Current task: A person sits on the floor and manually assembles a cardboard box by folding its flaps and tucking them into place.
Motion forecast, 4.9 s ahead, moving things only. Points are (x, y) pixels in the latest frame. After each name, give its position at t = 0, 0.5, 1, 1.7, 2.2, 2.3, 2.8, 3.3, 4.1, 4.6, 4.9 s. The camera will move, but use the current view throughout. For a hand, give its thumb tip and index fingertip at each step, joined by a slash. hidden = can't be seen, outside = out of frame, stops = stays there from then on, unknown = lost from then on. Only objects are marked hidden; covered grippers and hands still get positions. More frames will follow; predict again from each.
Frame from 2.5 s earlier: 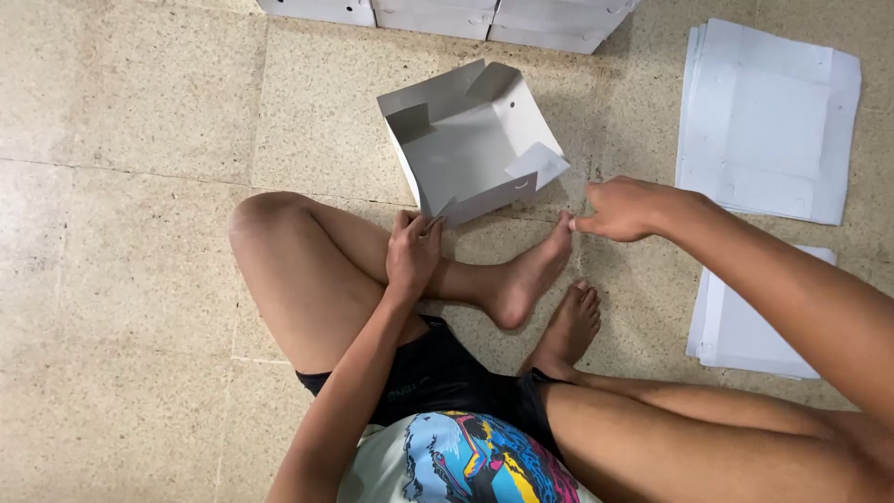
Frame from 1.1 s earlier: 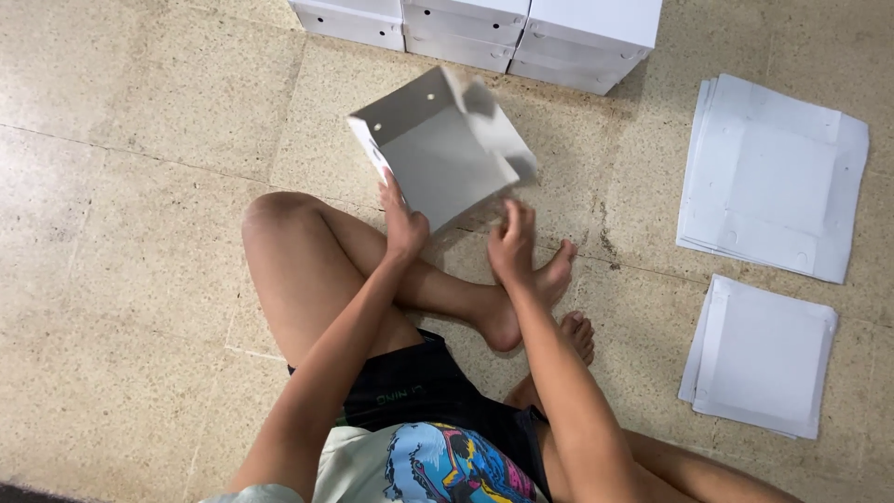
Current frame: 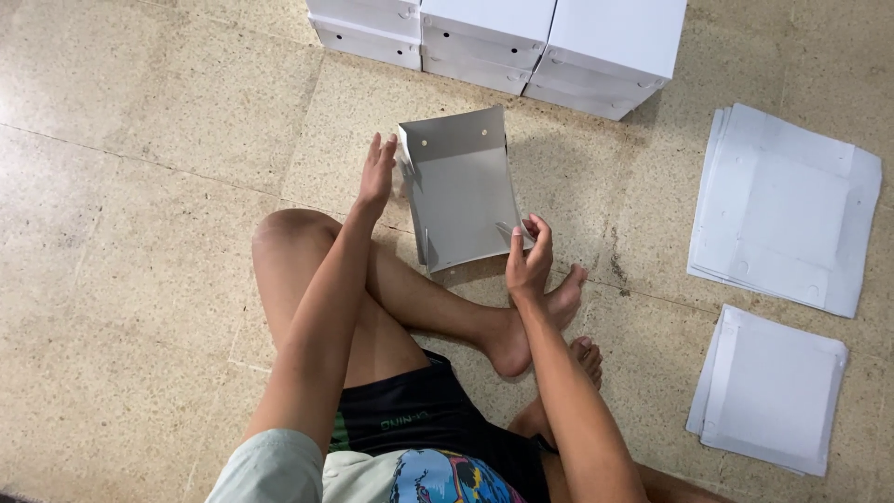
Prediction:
open white cardboard box with gray interior: (461, 191) (471, 211) (481, 223) (467, 180) (474, 201) (479, 190) (478, 176) (475, 175) (458, 167) (431, 167) (460, 180)
left hand: (394, 134)/(378, 137) (428, 221)/(411, 177) (427, 238)/(429, 214) (439, 251)/(447, 239) (487, 294)/(491, 278) (476, 269)/(481, 259) (446, 239)/(435, 198) (447, 242)/(449, 238) (432, 224)/(387, 199) (430, 228)/(383, 200) (413, 234)/(401, 206)
right hand: (518, 228)/(530, 215) (533, 219)/(540, 218) (557, 221)/(557, 224) (531, 226)/(527, 219) (551, 224)/(554, 220) (551, 225)/(551, 221) (532, 229)/(539, 215) (523, 238)/(537, 220) (504, 232)/(512, 217) (469, 262)/(456, 240) (520, 244)/(566, 220)

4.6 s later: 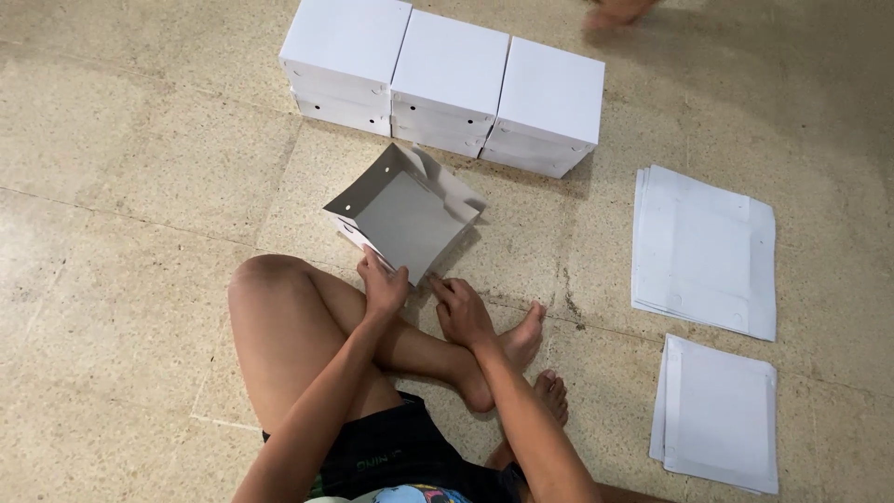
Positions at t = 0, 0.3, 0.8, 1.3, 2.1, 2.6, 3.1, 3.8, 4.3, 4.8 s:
open white cardboard box with gray interior: (405, 215) (432, 225) (436, 223) (403, 207) (436, 216) (452, 228) (434, 224) (426, 216) stops
left hand: (405, 270)/(360, 246) (390, 275)/(378, 249) (393, 266)/(385, 245) (448, 291)/(435, 267) (410, 274)/(386, 242) (435, 286)/(430, 284) (450, 301)/(446, 298) (451, 296)/(452, 284) (446, 289)/(453, 282) (444, 285)/(448, 286)
right hand: (442, 300)/(430, 280) (488, 281)/(527, 258) (474, 279)/(487, 254) (426, 304)/(427, 272) (473, 281)/(489, 251) (497, 267)/(518, 252) (475, 267)/(485, 263) (451, 274)/(455, 275) (459, 278)/(455, 278) (459, 278)/(455, 282)

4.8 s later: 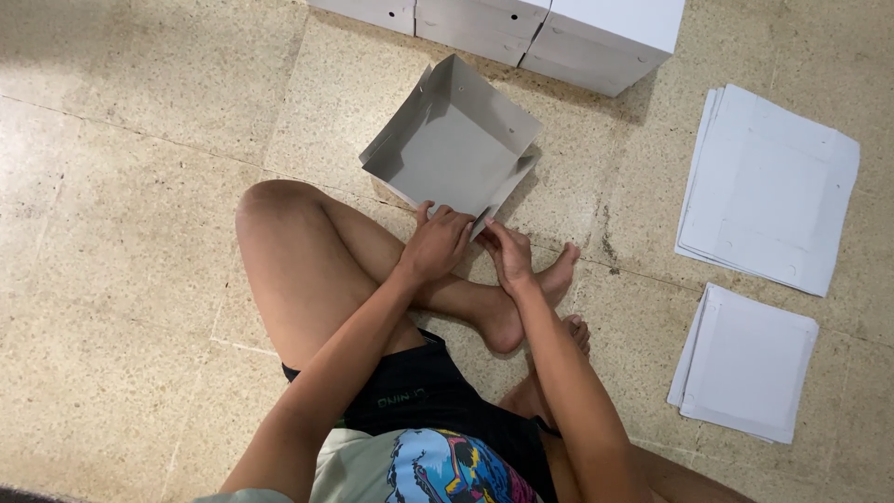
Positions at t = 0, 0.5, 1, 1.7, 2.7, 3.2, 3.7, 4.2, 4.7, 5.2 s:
right hand: (486, 216)/(480, 219) (475, 224)/(473, 230) (482, 217)/(476, 224) (482, 220)/(478, 226) (471, 220)/(468, 225) (470, 219)/(467, 226) (468, 226)/(467, 233) (466, 227)/(466, 230) (471, 227)/(470, 233) (474, 225)/(474, 235)

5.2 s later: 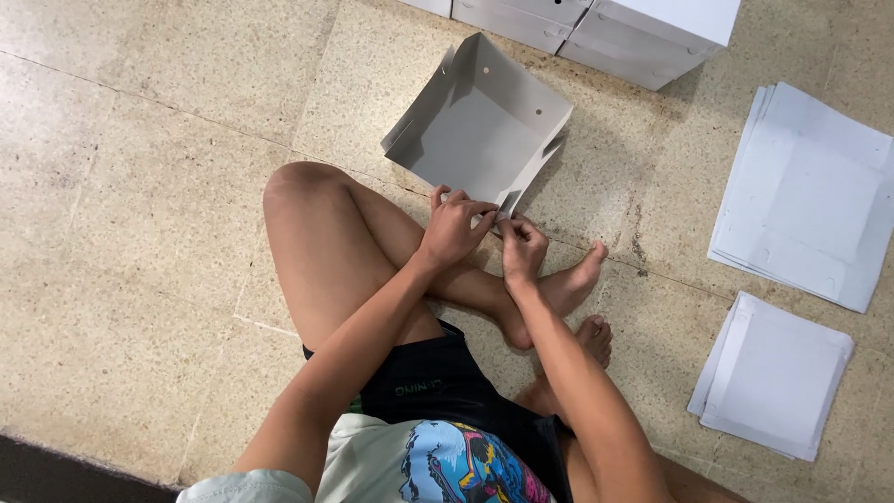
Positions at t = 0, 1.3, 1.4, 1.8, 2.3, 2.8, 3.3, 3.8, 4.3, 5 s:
open white cardboard box with gray interior: (478, 126) (475, 128) (475, 127) (478, 127) (474, 125) (477, 129) (543, 154) (513, 138) stops
left hand: (493, 213)/(493, 211) (484, 212)/(487, 208) (483, 213)/(485, 208) (483, 213)/(489, 207) (477, 213)/(488, 203) (482, 223)/(494, 216) (473, 233)/(499, 216) (456, 204)/(441, 163) (463, 207)/(451, 171) (454, 204)/(458, 175)
right hand: (500, 217)/(498, 227) (484, 217)/(486, 221) (484, 215)/(487, 221) (484, 222)/(487, 223) (494, 224)/(482, 216) (511, 223)/(495, 221) (586, 213)/(628, 198) (545, 212)/(554, 199) (537, 211)/(555, 191) (541, 206)/(560, 190)

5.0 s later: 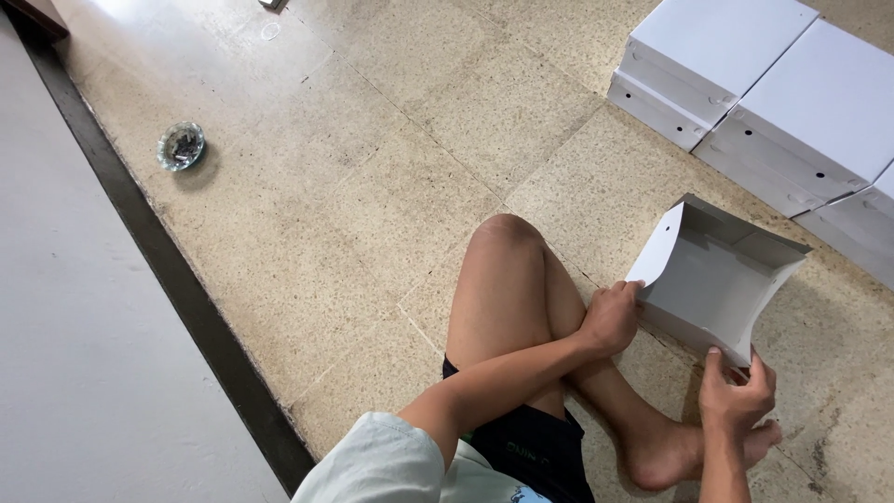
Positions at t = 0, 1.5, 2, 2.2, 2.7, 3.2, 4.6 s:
open white cardboard box with gray interior: (715, 279) (701, 276) (692, 270) (687, 268) (678, 271) (663, 263) (662, 264)
left hand: (626, 306)/(641, 283) (659, 346)/(674, 324) (684, 338)/(692, 334) (689, 339)/(696, 337) (677, 345)/(679, 344) (705, 327)/(692, 337) (712, 320)/(724, 323)
right hand: (718, 350)/(747, 346) (717, 344)/(738, 338) (713, 345)/(737, 334) (698, 348)/(717, 362) (728, 340)/(706, 343) (730, 326)/(711, 336) (707, 333)/(697, 351)

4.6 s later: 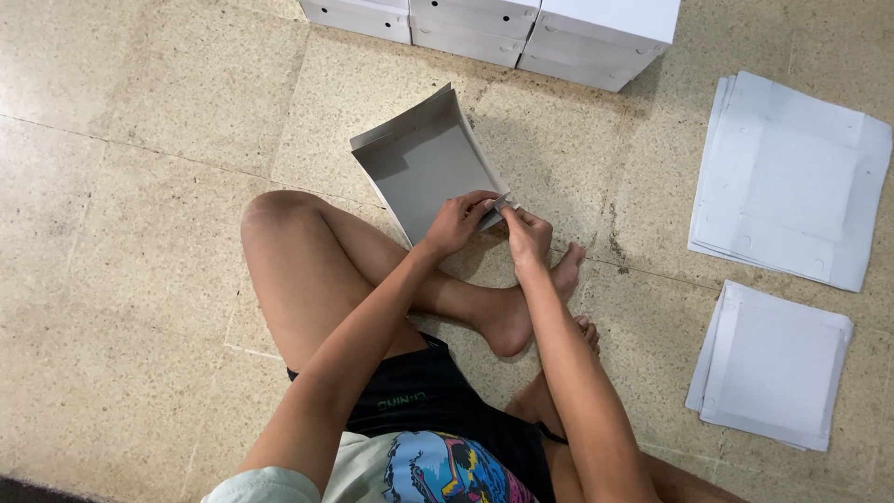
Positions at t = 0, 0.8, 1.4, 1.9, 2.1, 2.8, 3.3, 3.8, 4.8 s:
open white cardboard box with gray interior: (433, 168) (429, 166) (426, 166) (491, 158) (478, 164) (477, 158) (475, 157) (478, 155) (458, 150)
left hand: (489, 196)/(501, 192) (488, 202)/(502, 198) (489, 223)/(504, 205) (448, 221)/(457, 227) (411, 205)/(423, 173) (428, 207)/(416, 174) (428, 207)/(406, 165) (430, 203)/(416, 170) (493, 244)/(490, 216)
right hand: (499, 205)/(500, 225) (511, 199)/(509, 205) (522, 215)/(511, 207) (545, 211)/(554, 196) (543, 213)/(562, 200) (514, 205)/(533, 187) (484, 226)/(524, 192) (491, 225)/(523, 199) (494, 206)/(500, 197)

